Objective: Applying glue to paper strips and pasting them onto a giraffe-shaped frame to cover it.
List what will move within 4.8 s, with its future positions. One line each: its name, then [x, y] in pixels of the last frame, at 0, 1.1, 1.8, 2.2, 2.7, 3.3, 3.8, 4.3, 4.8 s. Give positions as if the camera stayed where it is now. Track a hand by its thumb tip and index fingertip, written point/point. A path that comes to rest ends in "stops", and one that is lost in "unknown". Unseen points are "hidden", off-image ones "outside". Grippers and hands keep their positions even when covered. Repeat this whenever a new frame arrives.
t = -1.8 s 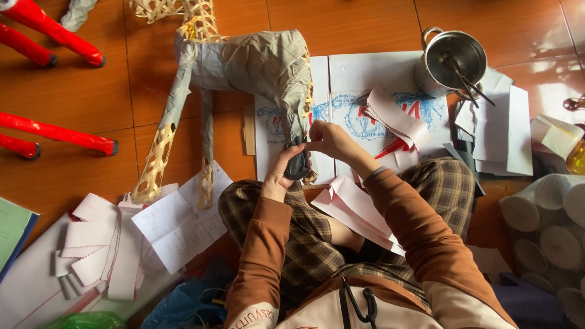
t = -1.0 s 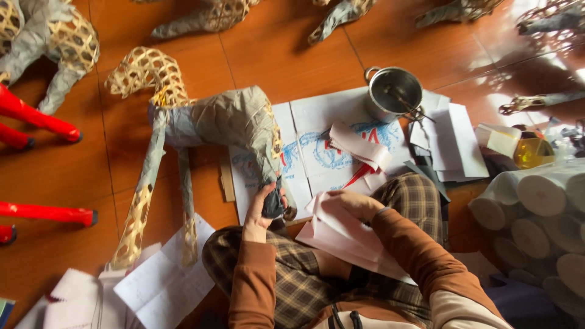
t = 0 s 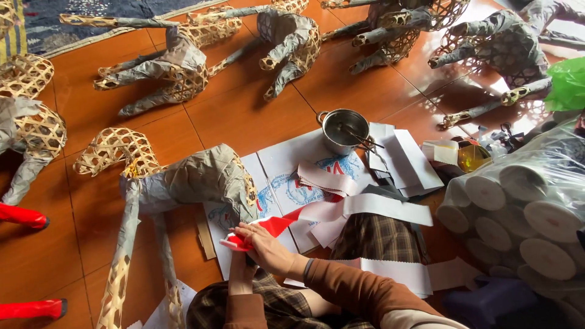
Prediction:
long red paper strip with white backing: [297, 217] [284, 215] [284, 216] [284, 217] [284, 217] [282, 217] [282, 218] [284, 218] [277, 218]
left hand: [243, 228]/[251, 223] [235, 251]/[237, 245] [242, 257]/[238, 246] [237, 257]/[235, 241] [246, 251]/[242, 243] [242, 249]/[238, 241] [239, 250]/[239, 244] [244, 249]/[236, 242] [244, 235]/[234, 232]
right hand: [243, 246]/[242, 238] [239, 253]/[228, 239] [237, 258]/[226, 244] [234, 258]/[227, 244] [252, 251]/[252, 245] [263, 229]/[264, 235] [261, 233]/[254, 237] [264, 230]/[266, 239] [258, 230]/[260, 234]

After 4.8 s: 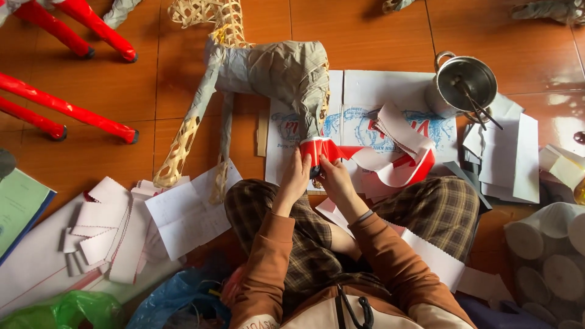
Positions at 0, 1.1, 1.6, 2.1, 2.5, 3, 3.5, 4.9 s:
long red paper strip with white backing: [347, 153] [356, 152] [357, 152] [352, 152] [343, 153] [318, 158] [316, 163] [344, 140]
left hand: [309, 154]/[298, 145] [319, 148]/[311, 147] [324, 150]/[316, 150] [321, 151]/[303, 142] [312, 145]/[305, 141] [310, 150]/[288, 135] [303, 172]/[302, 192] [338, 152]/[310, 139]
right hand: [320, 155]/[318, 159] [329, 153]/[330, 159] [330, 153]/[331, 159] [340, 152]/[332, 164] [304, 137]/[313, 140] [306, 137]/[307, 151] [309, 141]/[306, 155] [331, 141]/[331, 146]

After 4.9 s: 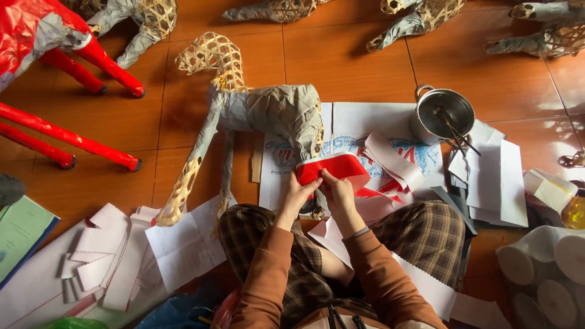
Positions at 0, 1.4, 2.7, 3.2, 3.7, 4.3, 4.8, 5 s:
long red paper strip with white backing: [334, 167] [281, 121] [333, 165] [306, 189] [303, 185] [295, 152] [315, 144] [313, 145]
left hand: [327, 179]/[302, 166] [318, 142]/[305, 116] [323, 174]/[295, 163] [325, 174]/[297, 160] [287, 162]/[287, 171] [314, 149]/[305, 160] [305, 156]/[313, 135] [312, 160]/[298, 132]
right hand: [322, 168]/[322, 172] [300, 185]/[307, 161] [348, 165]/[346, 153] [292, 158]/[296, 158] [293, 162]/[298, 155] [308, 155]/[315, 142] [323, 140]/[322, 139] [317, 138]/[318, 136]

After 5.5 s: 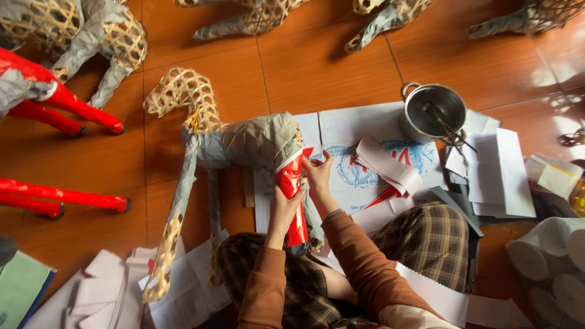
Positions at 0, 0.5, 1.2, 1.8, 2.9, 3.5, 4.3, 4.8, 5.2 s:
woven bamboo giraffe frame partly covered in grey paper: [239, 144] [241, 142] [241, 142] [238, 151] [239, 155] [236, 159] [300, 100] stops
long red paper strip with white backing: [292, 183] [289, 183] [292, 184] [298, 189] [300, 200] [296, 205] [366, 136] stops
left hand: [306, 191]/[285, 178] [308, 193]/[293, 184] [310, 192]/[291, 177] [311, 202]/[297, 198] [222, 284]/[233, 263] [167, 307]/[169, 285] [239, 223]/[250, 199] [251, 213]/[248, 195] [241, 222]/[250, 198]
right hand: [300, 155]/[323, 150] [289, 159]/[318, 141] [303, 149]/[324, 138] [308, 143]/[320, 132] [301, 211]/[300, 194] [294, 249]/[295, 215] [408, 166]/[391, 158] [369, 179]/[391, 156] [379, 178]/[409, 160]

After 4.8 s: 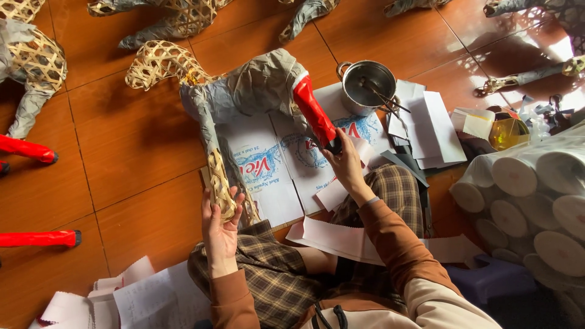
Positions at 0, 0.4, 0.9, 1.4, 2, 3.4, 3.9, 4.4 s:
black paper sheet: [402, 163] [402, 163] [402, 163] [411, 170] [277, 213] [270, 208] stops
left hand: [213, 205]/[206, 188] [203, 215]/[209, 190] [236, 215]/[241, 206] [242, 216]/[248, 208] [263, 220]/[262, 219] [242, 209]/[244, 205] [241, 204]/[244, 201] [246, 209]/[248, 204]
right hand: [323, 151]/[339, 125] [331, 147]/[355, 125] [453, 180]/[449, 192] [422, 180]/[423, 184] [269, 241]/[267, 234] [347, 328]/[344, 326] unknown

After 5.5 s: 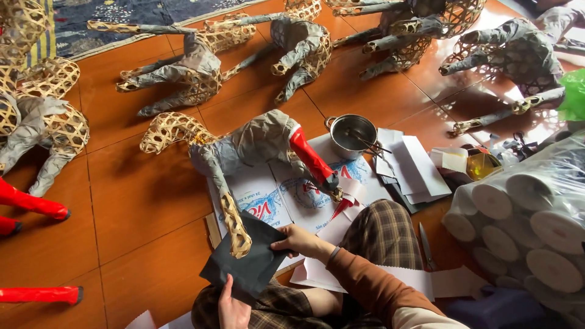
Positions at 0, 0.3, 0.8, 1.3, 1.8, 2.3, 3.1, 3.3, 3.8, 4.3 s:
black paper sheet: [245, 259] [243, 262] [229, 268] [228, 254] [229, 254] [229, 255] [219, 250] [217, 248] [224, 243] [233, 242]
left hand: [226, 274]/[237, 264] [223, 279]/[240, 269] [215, 280]/[227, 268] [223, 268]/[218, 252] [231, 258]/[228, 252] [196, 262]/[243, 251] [228, 254]/[226, 250] [229, 248]/[228, 247] [226, 233]/[221, 231] [229, 223]/[224, 221]
right hand: [270, 247]/[269, 245] [274, 243]/[272, 239] [248, 285]/[243, 280] [237, 247]/[235, 242] [237, 246]/[245, 244] [242, 262]/[237, 257] [238, 237]/[245, 237] [237, 236]/[244, 237] [237, 230]/[237, 222] [237, 228]/[236, 220]

